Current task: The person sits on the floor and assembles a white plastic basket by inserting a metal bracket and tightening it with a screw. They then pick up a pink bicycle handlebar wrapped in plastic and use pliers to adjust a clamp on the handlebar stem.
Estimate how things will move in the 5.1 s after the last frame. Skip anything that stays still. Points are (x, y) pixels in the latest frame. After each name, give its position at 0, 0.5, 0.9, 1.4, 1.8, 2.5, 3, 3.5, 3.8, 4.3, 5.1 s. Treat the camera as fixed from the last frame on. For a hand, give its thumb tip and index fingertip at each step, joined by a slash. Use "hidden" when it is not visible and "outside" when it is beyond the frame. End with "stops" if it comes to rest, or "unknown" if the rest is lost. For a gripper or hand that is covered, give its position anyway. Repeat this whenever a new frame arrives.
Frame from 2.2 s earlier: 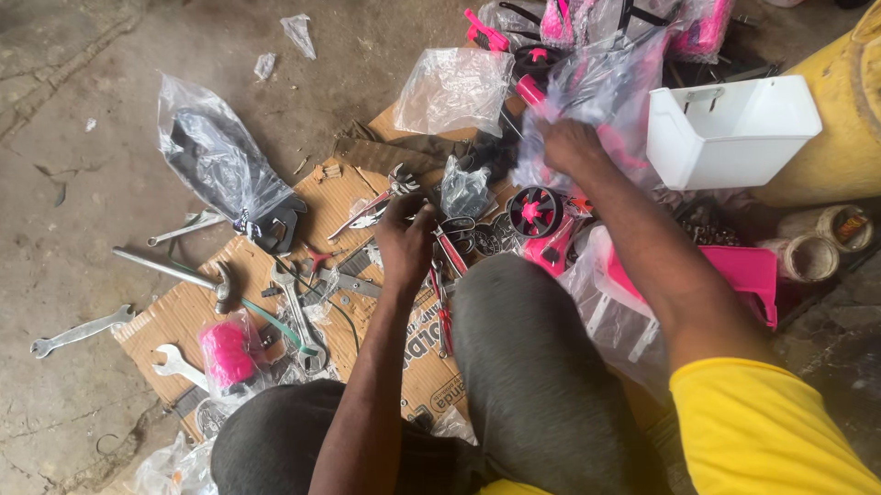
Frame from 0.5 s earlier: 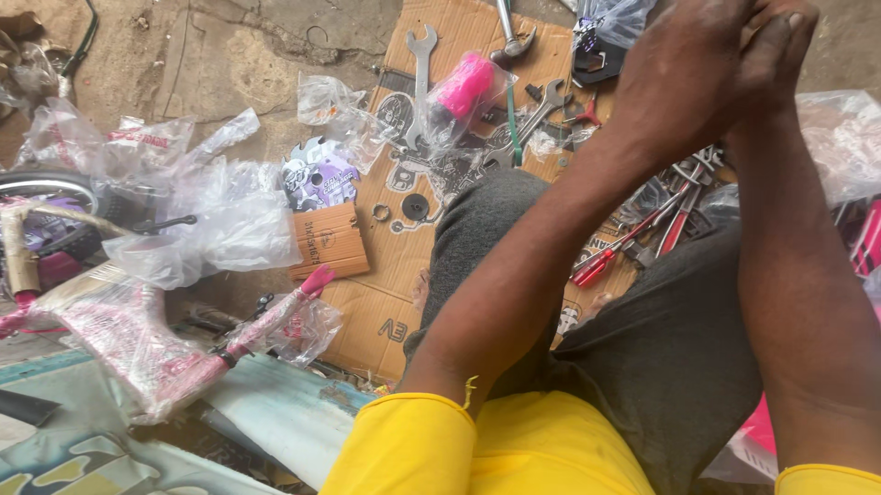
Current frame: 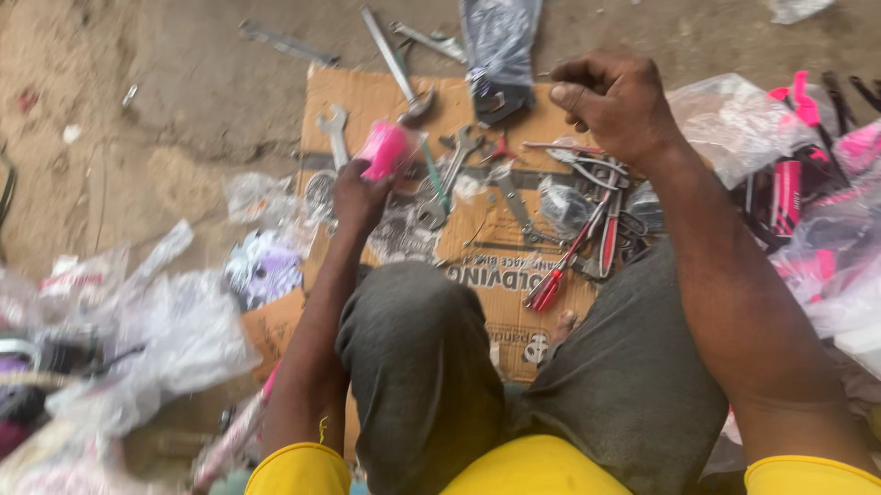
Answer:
pink bottle in plastic wrap: (385, 148) (385, 149) outside (789, 220) (768, 273) stops
black chain guard in clear plastic bag: (498, 48) (498, 48) (498, 48) (498, 48) (503, 12) outside outside outside outside outside outside
left hand: (395, 173)/(369, 159) (414, 163)/(374, 138) (627, 67)/outside (600, 109)/(591, 60) (515, 142)/(505, 82) (522, 70)/(518, 62) (851, 139)/outside (852, 47)/(863, 32) outside outside outside
right hand: (561, 91)/(559, 84) (626, 97)/(631, 82) (762, 36)/outside (781, 214)/(808, 159) (764, 169)/(796, 131) (726, 153)/(736, 129) outside outside outside outside outside

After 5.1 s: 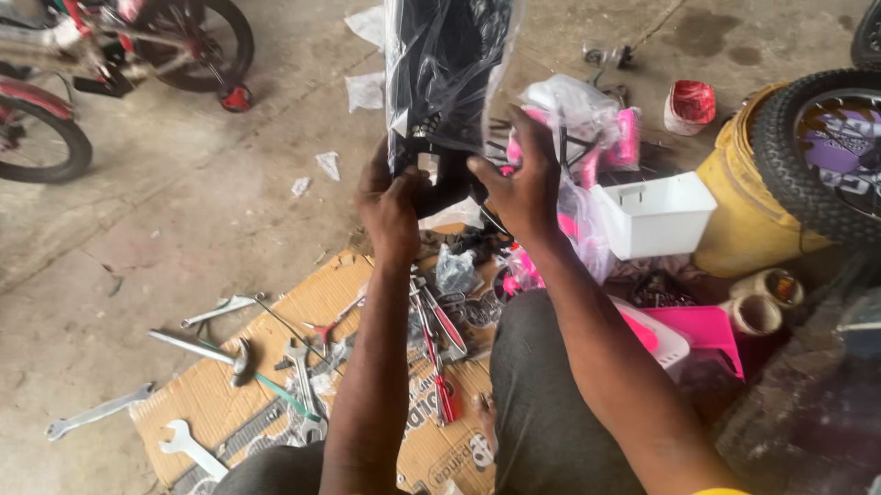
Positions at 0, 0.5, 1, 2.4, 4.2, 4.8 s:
black chain guard in clear plastic bag: (443, 76) (488, 92) (428, 106) (583, 90) hidden hidden
left hand: (414, 173)/(396, 135) (438, 199)/(425, 170) (410, 205)/(389, 176) (469, 208)/(467, 180) (407, 248)/(406, 250) outside
right hand: (473, 163)/(501, 113) (462, 161)/(459, 151) (435, 201)/(437, 197) (568, 135)/(567, 135) unknown

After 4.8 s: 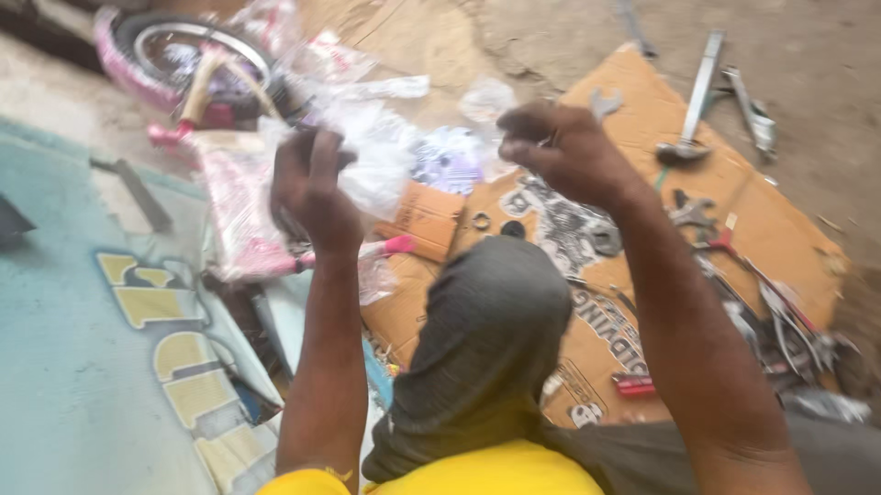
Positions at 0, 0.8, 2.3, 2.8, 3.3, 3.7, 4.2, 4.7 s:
pink bicycle frame with fork wrapped in plastic: (241, 199) (237, 199) (693, 198) outside outside outside outside outside
left hand: (331, 146)/(330, 140) (259, 258)/(261, 243) (786, 118)/(759, 121) outside outside/(863, 264) outside outside outside
right hand: (504, 153)/(503, 125) (391, 264)/(393, 245) (589, 311)/(592, 317) (682, 343)/(691, 343) (761, 357)/(761, 356) (839, 364)/(832, 365) outside (748, 350)/(771, 353)

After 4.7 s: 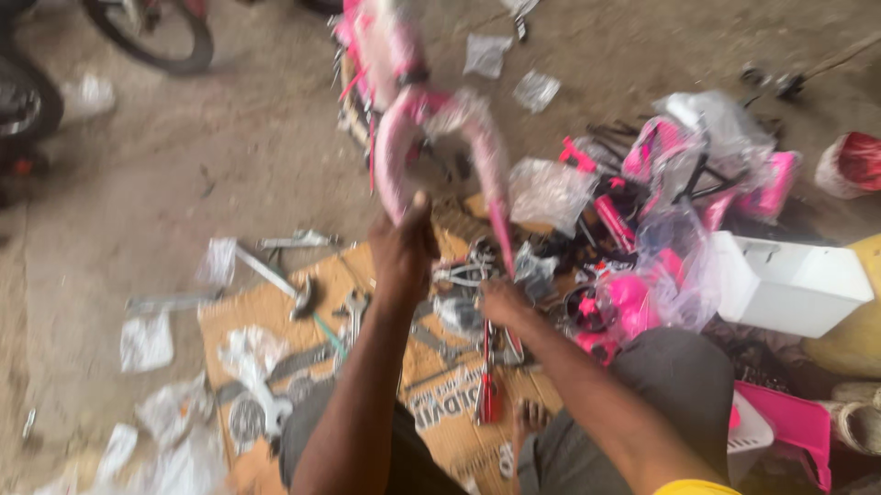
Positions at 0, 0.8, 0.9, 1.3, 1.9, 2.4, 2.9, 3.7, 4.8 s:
pink bicycle frame with fork wrapped in plastic: (392, 55) (364, 27) (369, 61) (400, 102) (352, 114) (346, 108) (353, 109) (358, 104) (343, 127)
metal pliers: (464, 274) (456, 265) (475, 259) (495, 316) (459, 314) (455, 307) (438, 331) (449, 318) (442, 310)
left hand: (422, 193)/(422, 211) (417, 183)/(416, 206) (417, 178)/(416, 204) (419, 181)/(422, 194) (379, 191)/(388, 210) (374, 193)/(383, 211) (376, 196)/(381, 210) (379, 189)/(380, 199) (366, 196)/(371, 215)
right hand: (472, 305)/(479, 288) (460, 288)/(460, 262) (476, 294)/(469, 274) (535, 366)/(494, 336) (492, 349)/(460, 336) (494, 345)/(468, 341) (459, 370)/(430, 358) (470, 357)/(444, 337) (470, 346)/(442, 342)

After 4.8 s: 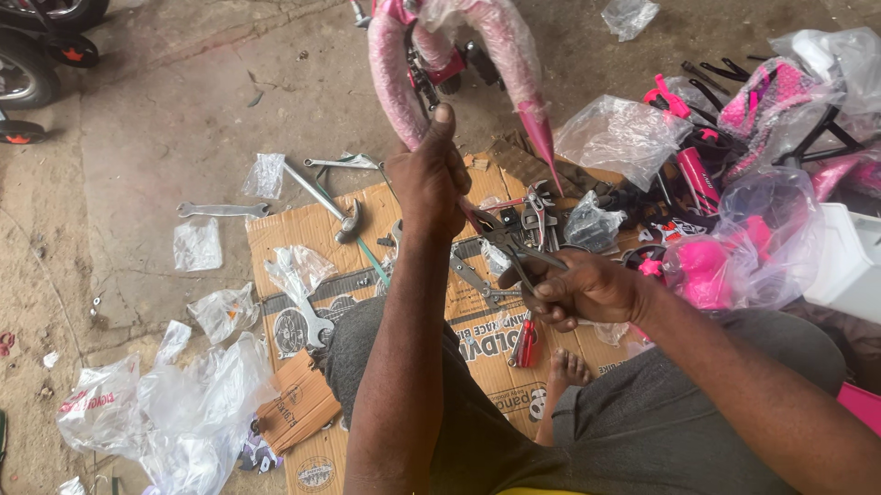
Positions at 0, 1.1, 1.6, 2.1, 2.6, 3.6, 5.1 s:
pink bicycle frame with fork wrapped in plastic: (429, 21) outside outside (476, 13) (439, 18) (484, 12) (459, 7)
metal pliers: (511, 249) (492, 250) (505, 252) (502, 263) (474, 258) (492, 335) (492, 335)
left hand: (444, 110)/(445, 134) (487, 115)/(477, 133) (489, 116)/(473, 134) (489, 119)/(476, 139) (456, 121)/(446, 134) (508, 189)/(497, 200) (457, 118)/(502, 120)
right hand: (539, 291)/(504, 283) (502, 300)/(474, 275) (520, 299)/(497, 270) (512, 307)/(484, 282) (482, 308)/(456, 286) (530, 187)/(546, 173) (494, 232)/(495, 225)

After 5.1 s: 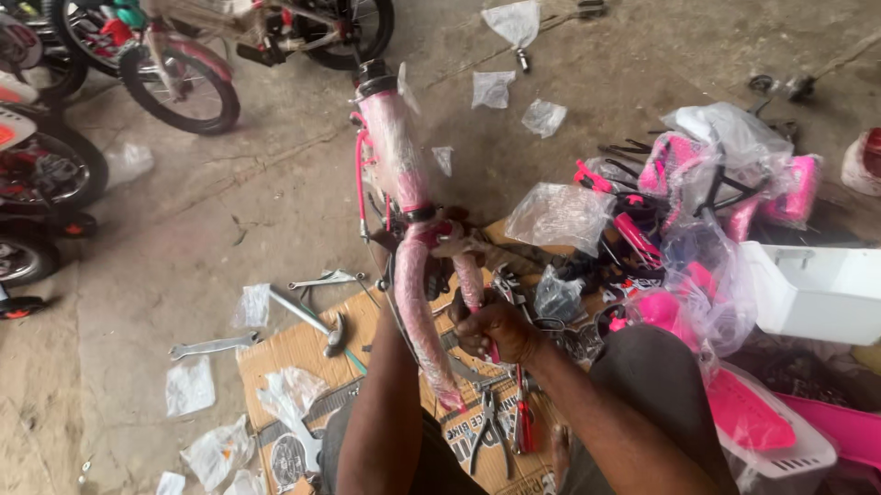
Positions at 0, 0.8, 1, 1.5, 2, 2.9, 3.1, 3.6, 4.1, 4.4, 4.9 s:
pink bicycle frame with fork wrapped in plastic: (396, 158) (428, 163) (450, 156) (370, 186) (379, 195) (396, 247) (392, 245) (401, 222) (409, 215) (428, 219) (415, 215)
left hand: (411, 239)/(451, 232) (449, 210)/(487, 211) (458, 209)/(496, 210) (404, 230)/(427, 246) (415, 243)/(427, 260) (445, 324)/(444, 335) (446, 326)/(443, 336) (462, 340)/(447, 329) (492, 344)/(483, 322) (495, 339)/(489, 318) (486, 342)/(478, 325)
right hand: (462, 329)/(462, 322) (445, 328)/(466, 281) (441, 315)/(472, 266) (504, 267)/(478, 266) (465, 303)/(471, 273) (480, 342)/(477, 321) (478, 282)/(477, 270) (416, 306)/(417, 272) (436, 310)/(434, 289) (453, 298)/(452, 267) (440, 313)/(441, 300)

